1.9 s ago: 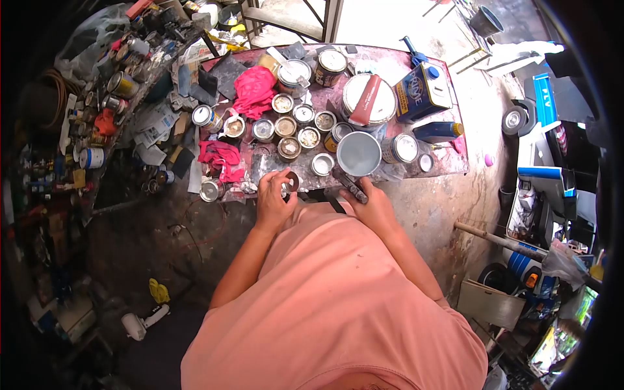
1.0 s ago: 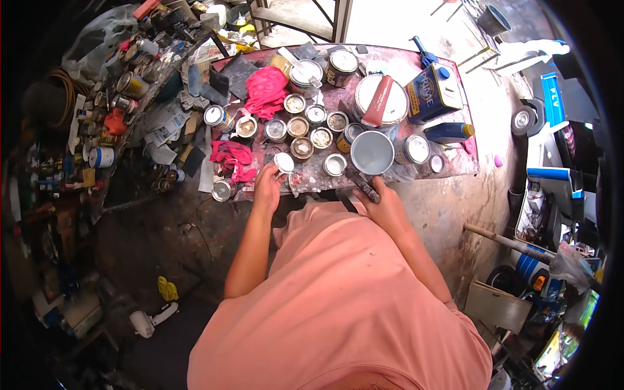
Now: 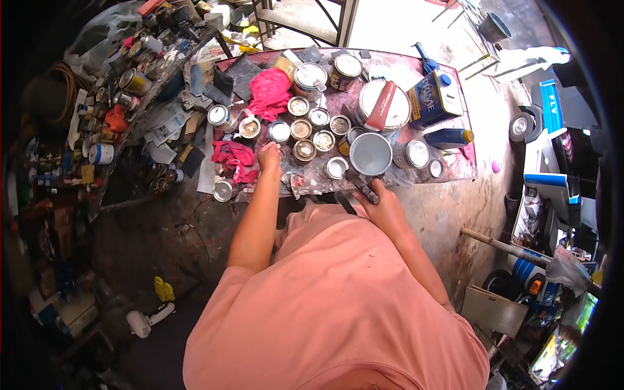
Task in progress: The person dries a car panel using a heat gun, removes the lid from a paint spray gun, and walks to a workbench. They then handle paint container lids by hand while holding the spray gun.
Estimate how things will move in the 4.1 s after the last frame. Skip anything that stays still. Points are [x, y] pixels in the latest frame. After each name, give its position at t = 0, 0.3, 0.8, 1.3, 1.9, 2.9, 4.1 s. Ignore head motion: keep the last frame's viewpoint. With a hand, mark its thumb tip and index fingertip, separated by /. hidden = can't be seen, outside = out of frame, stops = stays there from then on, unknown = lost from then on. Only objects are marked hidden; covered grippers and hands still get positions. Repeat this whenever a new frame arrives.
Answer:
paint spray gun with grey cup: [369, 165] [367, 162] [371, 156] stops
left hand: [275, 142]/[275, 140] [276, 157]/[279, 157] [297, 238]/[311, 240] [303, 253]/[317, 253] [280, 316]/[292, 276] [293, 243]/[291, 232] [314, 246]/[320, 242]
right hand: [356, 195]/[370, 188] [356, 193]/[370, 188] [368, 193]/[376, 179] [370, 189]/[378, 176] [367, 186]/[373, 173] [368, 187]/[374, 171] [371, 188]/[379, 177]

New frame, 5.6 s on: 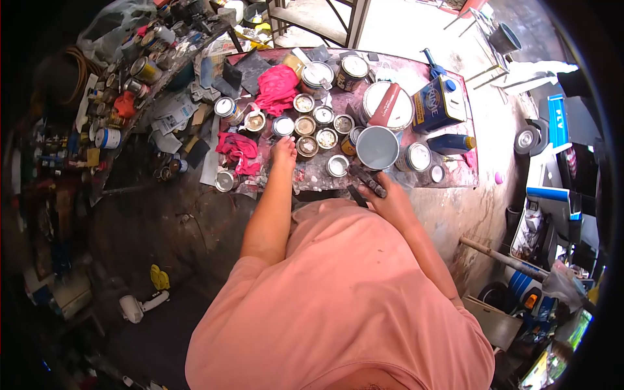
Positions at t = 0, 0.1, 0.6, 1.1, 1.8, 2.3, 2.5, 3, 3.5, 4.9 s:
small round paint can lid: [284, 126] [284, 126] [284, 125] [284, 125] [289, 150] [302, 159] [304, 161] [307, 163] [307, 165] [321, 173]
left hand: [287, 134]/[288, 135] [287, 134]/[287, 136] [290, 132]/[291, 132] [281, 130]/[283, 130] [286, 155]/[287, 155] [296, 165]/[297, 163] [296, 165]/[296, 164] [303, 169]/[299, 161] [305, 172]/[294, 156] [322, 184]/[315, 163]

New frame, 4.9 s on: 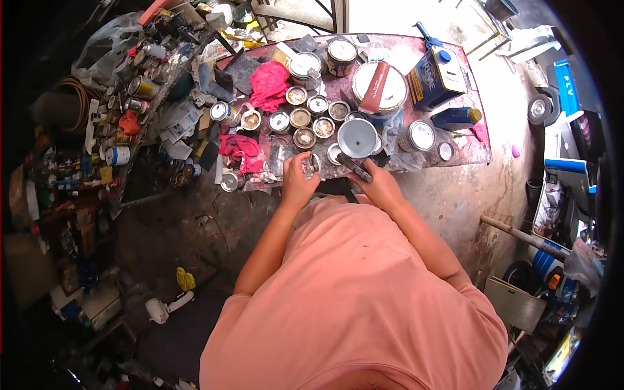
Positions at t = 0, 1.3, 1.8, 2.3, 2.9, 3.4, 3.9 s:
paint spray gun with grey cup: [356, 149] [426, 162] [430, 169] [429, 174] [430, 175] [379, 179] [343, 148]
small round paint can lid: [314, 164] [347, 150] [339, 152] [336, 154] [343, 151] [268, 148] [261, 136]
small can of white paint: [335, 154] [335, 154] [335, 154] [336, 155] [343, 153] [269, 149] [262, 139]
left hand: [317, 175]/[307, 154] [347, 160]/[347, 146] [339, 157]/[326, 144] [344, 155]/[324, 154] [350, 163]/[335, 138] [282, 151]/[255, 140] [280, 156]/[252, 145]
right hand: [351, 176]/[363, 168] [417, 184]/[419, 172] [420, 189]/[422, 179] [417, 192]/[419, 188] [416, 197]/[420, 190] [379, 204]/[380, 192] [340, 173]/[341, 159]

